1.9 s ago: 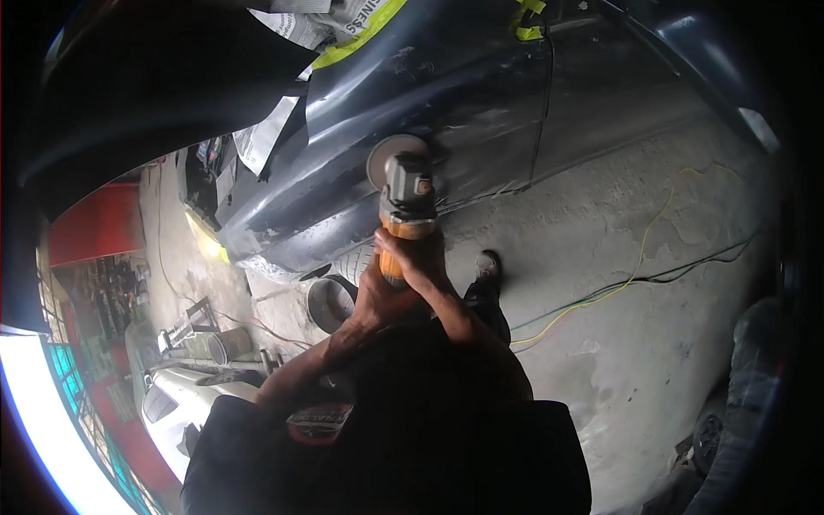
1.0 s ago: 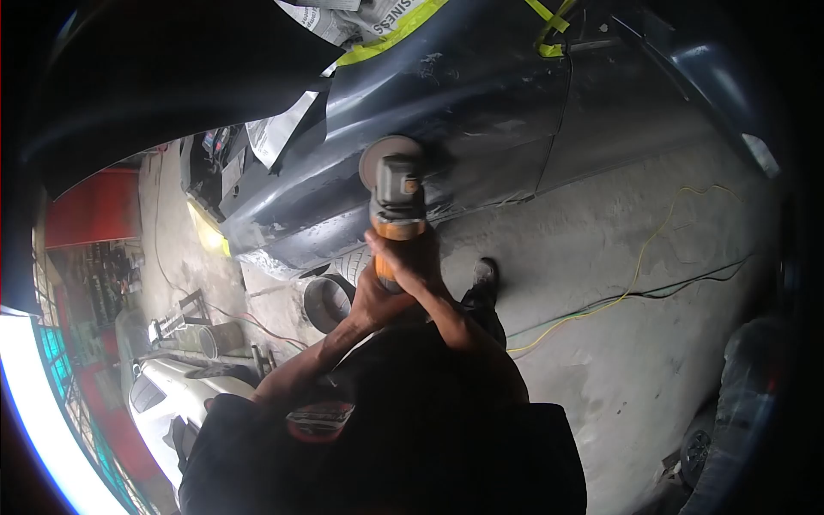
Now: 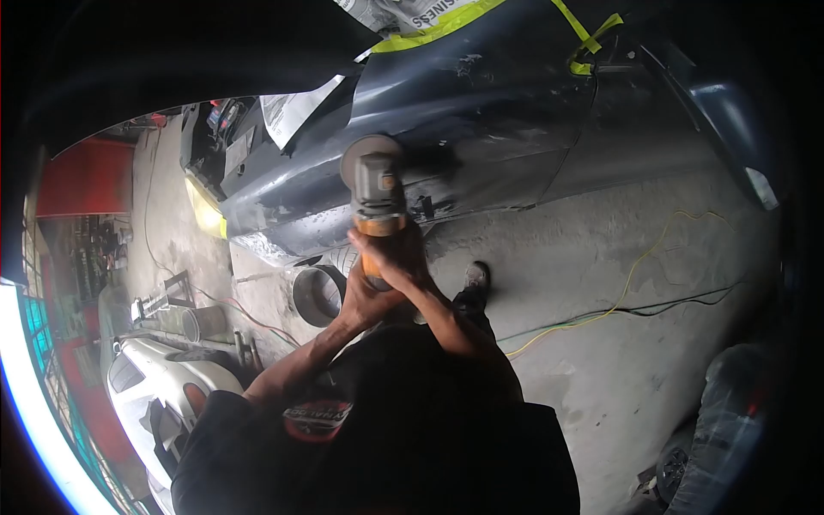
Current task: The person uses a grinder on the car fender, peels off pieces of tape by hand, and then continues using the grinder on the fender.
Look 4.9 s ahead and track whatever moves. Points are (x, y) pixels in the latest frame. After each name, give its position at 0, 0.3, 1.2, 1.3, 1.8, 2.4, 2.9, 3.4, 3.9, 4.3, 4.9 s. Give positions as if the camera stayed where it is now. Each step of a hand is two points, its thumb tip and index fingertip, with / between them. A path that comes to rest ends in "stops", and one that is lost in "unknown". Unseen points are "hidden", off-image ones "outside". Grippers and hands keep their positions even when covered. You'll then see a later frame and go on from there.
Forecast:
orange and gray angle grinder: (379, 215) (435, 213) (359, 235) (349, 239) (383, 232) (395, 227) (399, 230) (352, 234) (362, 229) (364, 227) (353, 234)
left hand: (408, 292)/(393, 253) (431, 279)/(415, 238) (385, 301)/(372, 265) (380, 303)/(369, 271) (398, 302)/(386, 264) (405, 302)/(393, 259) (405, 296)/(387, 255) (378, 300)/(370, 270) (380, 294)/(370, 262) (380, 292)/(369, 260) (374, 296)/(361, 263)
right hand: (354, 233)/(372, 217) (402, 219)/(406, 217) (331, 252)/(351, 229) (326, 256)/(346, 234) (354, 239)/(369, 232) (365, 236)/(378, 227) (369, 239)/(375, 234) (324, 246)/(343, 229) (331, 240)/(348, 232) (331, 238)/(344, 233) (324, 248)/(339, 237)

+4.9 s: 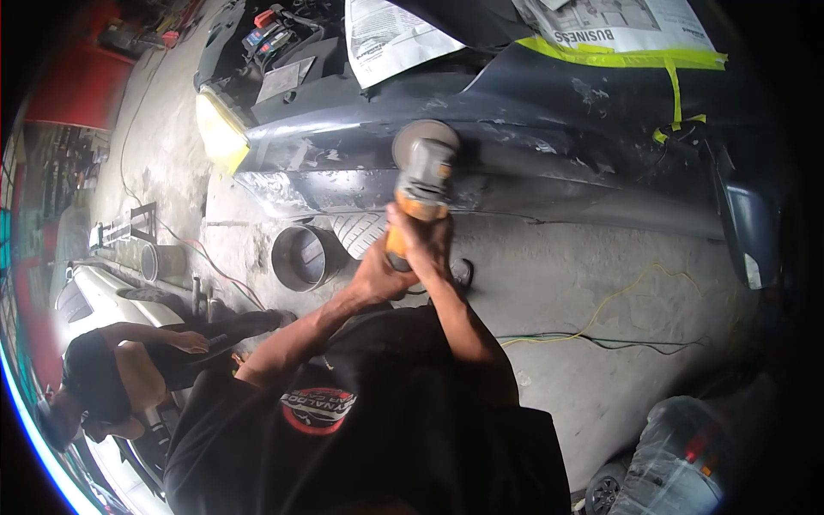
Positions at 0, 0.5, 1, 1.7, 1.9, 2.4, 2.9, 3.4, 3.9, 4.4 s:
orange and gray angle grinder: (418, 203) (409, 206) (387, 206) (399, 208) (498, 212) (528, 260) (506, 276) (482, 299) (452, 308) (453, 323)
left hand: (423, 274)/(411, 236) (416, 273)/(403, 232) (404, 270)/(391, 230) (412, 272)/(397, 230) (468, 278)/(452, 234) (459, 323)/(473, 282) (455, 342)/(454, 303) (422, 333)/(423, 334) (402, 341)/(403, 343) (394, 358)/(394, 334)
right hand: (390, 210)/(401, 203) (382, 215)/(392, 208) (359, 216)/(377, 199) (372, 215)/(385, 203) (480, 211)/(477, 204) (550, 237)/(531, 231) (524, 248)/(508, 236) (502, 267)/(497, 249) (475, 275)/(471, 257) (488, 299)/(475, 284)

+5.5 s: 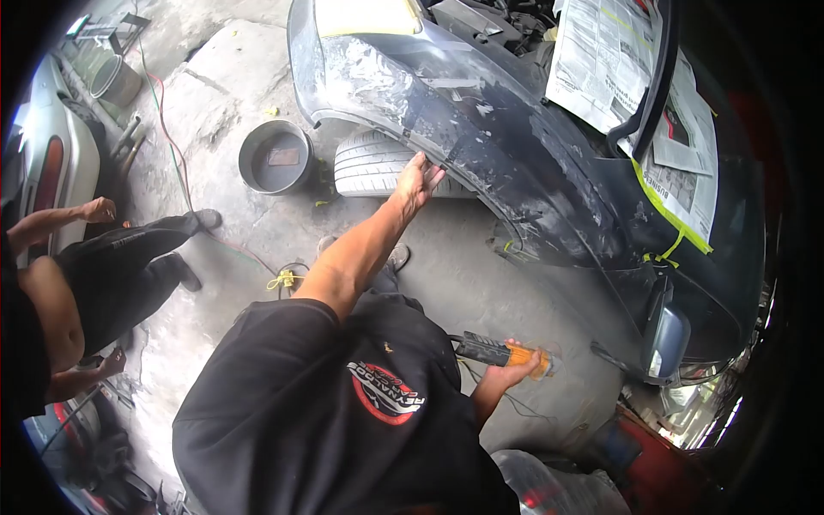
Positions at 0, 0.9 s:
orange and gray angle grinder: (510, 355) (525, 348)

